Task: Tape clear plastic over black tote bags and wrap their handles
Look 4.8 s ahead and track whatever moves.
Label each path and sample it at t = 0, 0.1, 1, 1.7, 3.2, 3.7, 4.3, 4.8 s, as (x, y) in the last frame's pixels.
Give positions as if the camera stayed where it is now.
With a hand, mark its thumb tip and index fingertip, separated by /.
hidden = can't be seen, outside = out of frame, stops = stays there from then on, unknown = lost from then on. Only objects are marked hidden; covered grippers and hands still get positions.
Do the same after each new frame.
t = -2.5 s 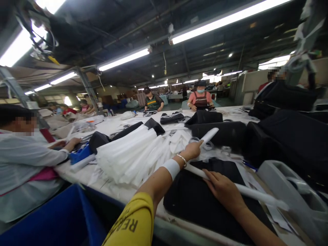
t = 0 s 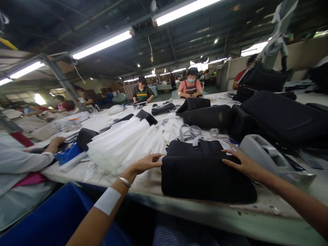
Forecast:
black tote bag with grey handles: (205, 172) (204, 173) (202, 171) (201, 166) (196, 152) (182, 133) (192, 160) (196, 166)
translucent white wrapping strip: hidden hidden hidden hidden (183, 130) (157, 90) hidden hidden
left hand: (165, 163)/(168, 158) (162, 160)/(164, 155) (169, 170)/(162, 159) (168, 157)/(166, 155) (189, 154)/(188, 145) (174, 142)/(182, 133) (180, 179)/(187, 176) (158, 161)/(158, 164)
right hand: (224, 159)/(222, 151) (223, 159)/(221, 152) (233, 162)/(238, 152) (227, 158)/(228, 154) (202, 147)/(192, 144) (176, 140)/(172, 130) (186, 166)/(181, 157) (186, 169)/(182, 158)

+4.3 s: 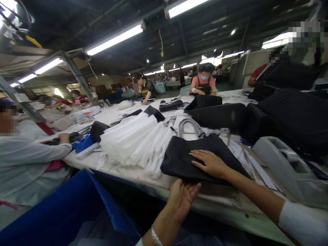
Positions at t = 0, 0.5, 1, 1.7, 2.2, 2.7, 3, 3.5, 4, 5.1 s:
black tote bag with grey handles: (200, 159) (205, 172) stops
translucent white wrapping strip: hidden hidden (153, 167) (155, 158) (155, 158) (145, 154) (145, 154) (149, 143) (187, 159) (191, 160)
left hand: (186, 176)/(193, 174) (165, 157)/(165, 159) (149, 159)/(148, 152) (122, 141)/(123, 132) (152, 155)/(154, 160) (147, 152)/(148, 148) (129, 141)/(134, 142) (139, 131)/(147, 124) (209, 155)/(210, 147) (214, 163)/(217, 155)
right hand: (193, 164)/(188, 155) (193, 167)/(189, 156) (193, 167)/(189, 156) (193, 168)/(189, 156) (193, 168)/(190, 157) (193, 169)/(189, 157) (193, 169)/(190, 156) (193, 168)/(190, 157) (206, 171)/(197, 162) (247, 161)/(244, 157)

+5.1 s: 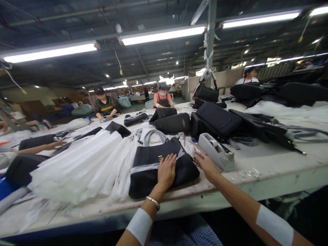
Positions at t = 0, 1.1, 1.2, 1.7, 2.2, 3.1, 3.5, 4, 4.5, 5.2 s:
translucent white wrapping strip: (156, 165) (160, 165) (160, 164) (159, 164) (159, 165) (158, 164) (159, 165) (160, 164) (158, 165) (163, 160)
left hand: (175, 161)/(176, 154) (176, 162)/(178, 155) (176, 162)/(178, 155) (176, 162)/(178, 156) (177, 162)/(178, 156) (177, 163)/(178, 155) (177, 163)/(178, 155) (177, 163)/(178, 155) (173, 159)/(175, 152) (153, 147)/(154, 137)
right hand: (194, 152)/(192, 151) (220, 139)/(216, 138) (213, 144)/(214, 140) (196, 147)/(197, 153) (196, 145)/(196, 144) (218, 123)/(221, 125) (206, 142)/(208, 141) unknown

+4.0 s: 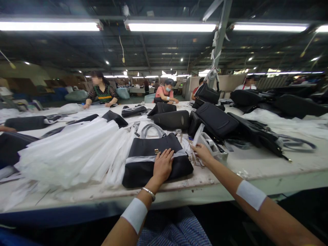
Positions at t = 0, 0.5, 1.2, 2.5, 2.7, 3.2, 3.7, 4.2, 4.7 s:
left hand: (173, 158)/(174, 151) (169, 154)/(171, 147) (152, 140)/(154, 130) (180, 156)/(179, 144) (177, 162)/(180, 154) (180, 166)/(181, 156) (179, 166)/(180, 156) unknown

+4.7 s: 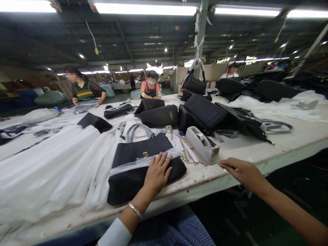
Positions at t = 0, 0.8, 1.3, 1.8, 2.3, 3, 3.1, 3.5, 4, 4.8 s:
right hand: (222, 167)/(219, 166) (174, 152)/(178, 152) (178, 151)/(177, 151) (177, 151)/(178, 152) (179, 149)/(180, 150) (179, 151)/(179, 152) (179, 151)/(179, 153) (180, 153)/(177, 151) (179, 151)/(176, 148) (209, 142)/(210, 143)

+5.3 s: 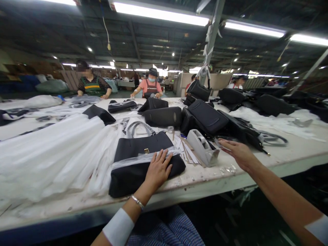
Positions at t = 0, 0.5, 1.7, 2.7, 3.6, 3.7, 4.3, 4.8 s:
right hand: (220, 143)/(219, 144) (215, 160)/(216, 161) (180, 151)/(179, 153) (177, 152)/(179, 152) (175, 150)/(176, 142) (171, 155)/(171, 144) (135, 136)/(133, 136) (133, 144)/(128, 145)

